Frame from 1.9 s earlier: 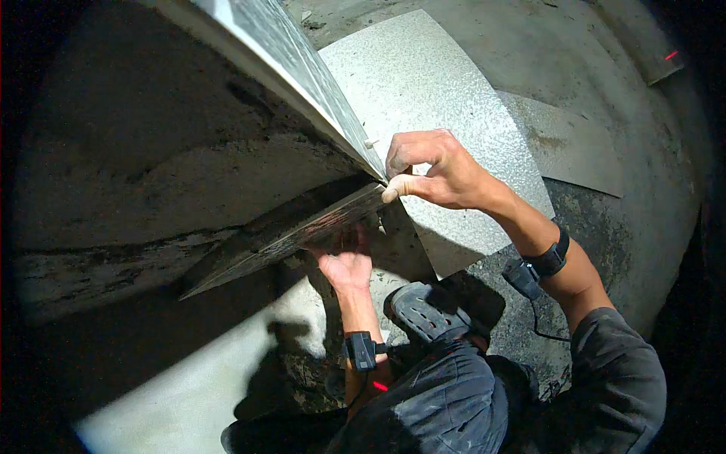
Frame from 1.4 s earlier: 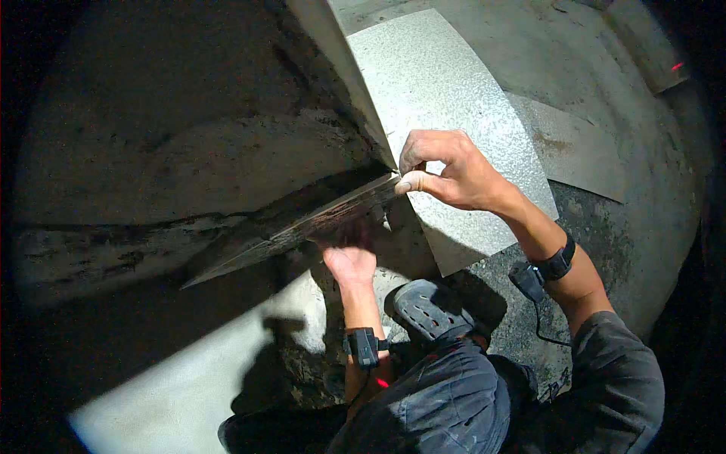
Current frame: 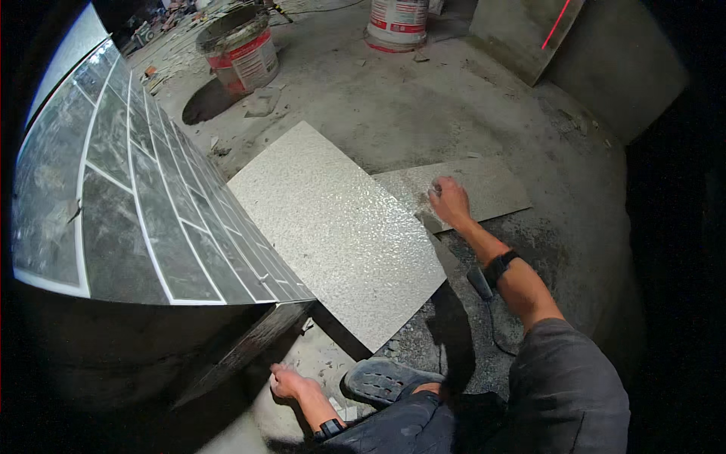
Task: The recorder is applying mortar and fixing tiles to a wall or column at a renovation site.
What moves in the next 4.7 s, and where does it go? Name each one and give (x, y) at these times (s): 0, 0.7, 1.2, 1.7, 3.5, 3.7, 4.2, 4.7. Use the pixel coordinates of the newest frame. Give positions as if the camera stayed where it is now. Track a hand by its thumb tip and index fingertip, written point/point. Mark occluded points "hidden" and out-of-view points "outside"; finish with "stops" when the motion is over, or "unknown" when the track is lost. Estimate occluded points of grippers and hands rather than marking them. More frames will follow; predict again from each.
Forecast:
left hand: (276, 364)/(276, 363) (276, 368)/(274, 367) outside unknown
right hand: (430, 193)/(435, 184) (437, 179)/(441, 177) (517, 331)/(509, 306) (686, 328)/(683, 326) outside outside unknown

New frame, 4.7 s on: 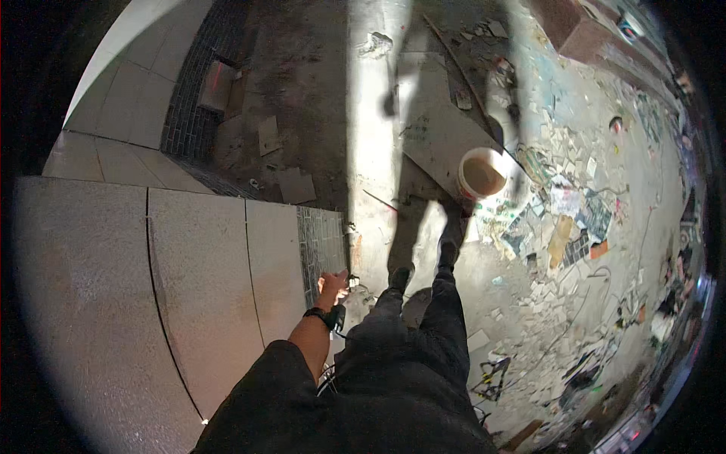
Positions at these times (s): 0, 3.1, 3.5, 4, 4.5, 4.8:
small textured white tile: (269, 135) (269, 135) (270, 141) (273, 130) (259, 123) (274, 126)
left hand: (334, 271)/(334, 280) (418, 115)/(425, 114) (407, 116)/(414, 115) (393, 103)/(400, 100) (326, 93)/(332, 92) (280, 106)/(285, 116)
right hand: (477, 413)/(482, 414) (292, 158)/(286, 158) (270, 137)/(256, 145) (266, 125)/(264, 128) (235, 117)/(239, 118) (245, 126)/(249, 128)

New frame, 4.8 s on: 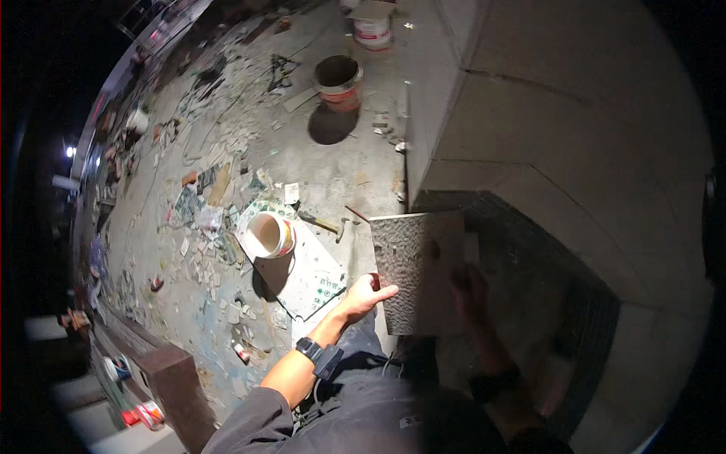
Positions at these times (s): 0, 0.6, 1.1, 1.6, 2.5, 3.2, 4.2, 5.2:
small textured white tile: (417, 272) (308, 229) (313, 146) (308, 68) outside outside (358, 80) (308, 148)
left hand: (396, 287)/(398, 277) (303, 245)/(303, 239) (306, 158)/(307, 155) (299, 84)/(300, 84) (307, 6)/(309, 5) outside (360, 70)/(371, 67) (329, 138)/(342, 147)
right hand: (452, 275)/(451, 275) (317, 199)/(343, 195) (321, 110)/(343, 123) (356, 67)/(360, 66) outside (383, 36)/(390, 45) (278, 236)/(280, 242) (233, 112)/(234, 110)

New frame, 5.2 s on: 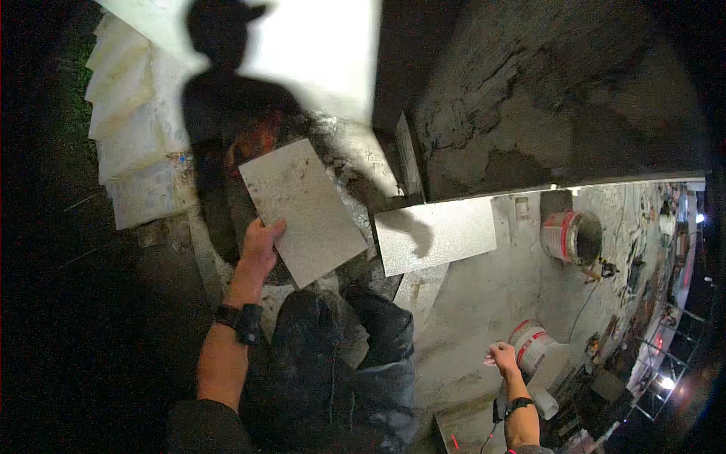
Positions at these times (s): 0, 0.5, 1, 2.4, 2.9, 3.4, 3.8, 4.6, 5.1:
small textured white tile: (303, 211) (386, 192) (337, 175) (408, 223) stops
large textured white tile: (437, 234) (437, 234) (421, 271) (453, 303) stops
left hand: (277, 217)/(277, 211) (365, 186)/(367, 184) (319, 168)/(328, 164) (392, 224)/(392, 218) (396, 228)/(398, 220) stops
right hand: (487, 343)/(485, 346) (498, 303)/(492, 302) (454, 299)/(460, 298) (493, 318)/(499, 319) stops

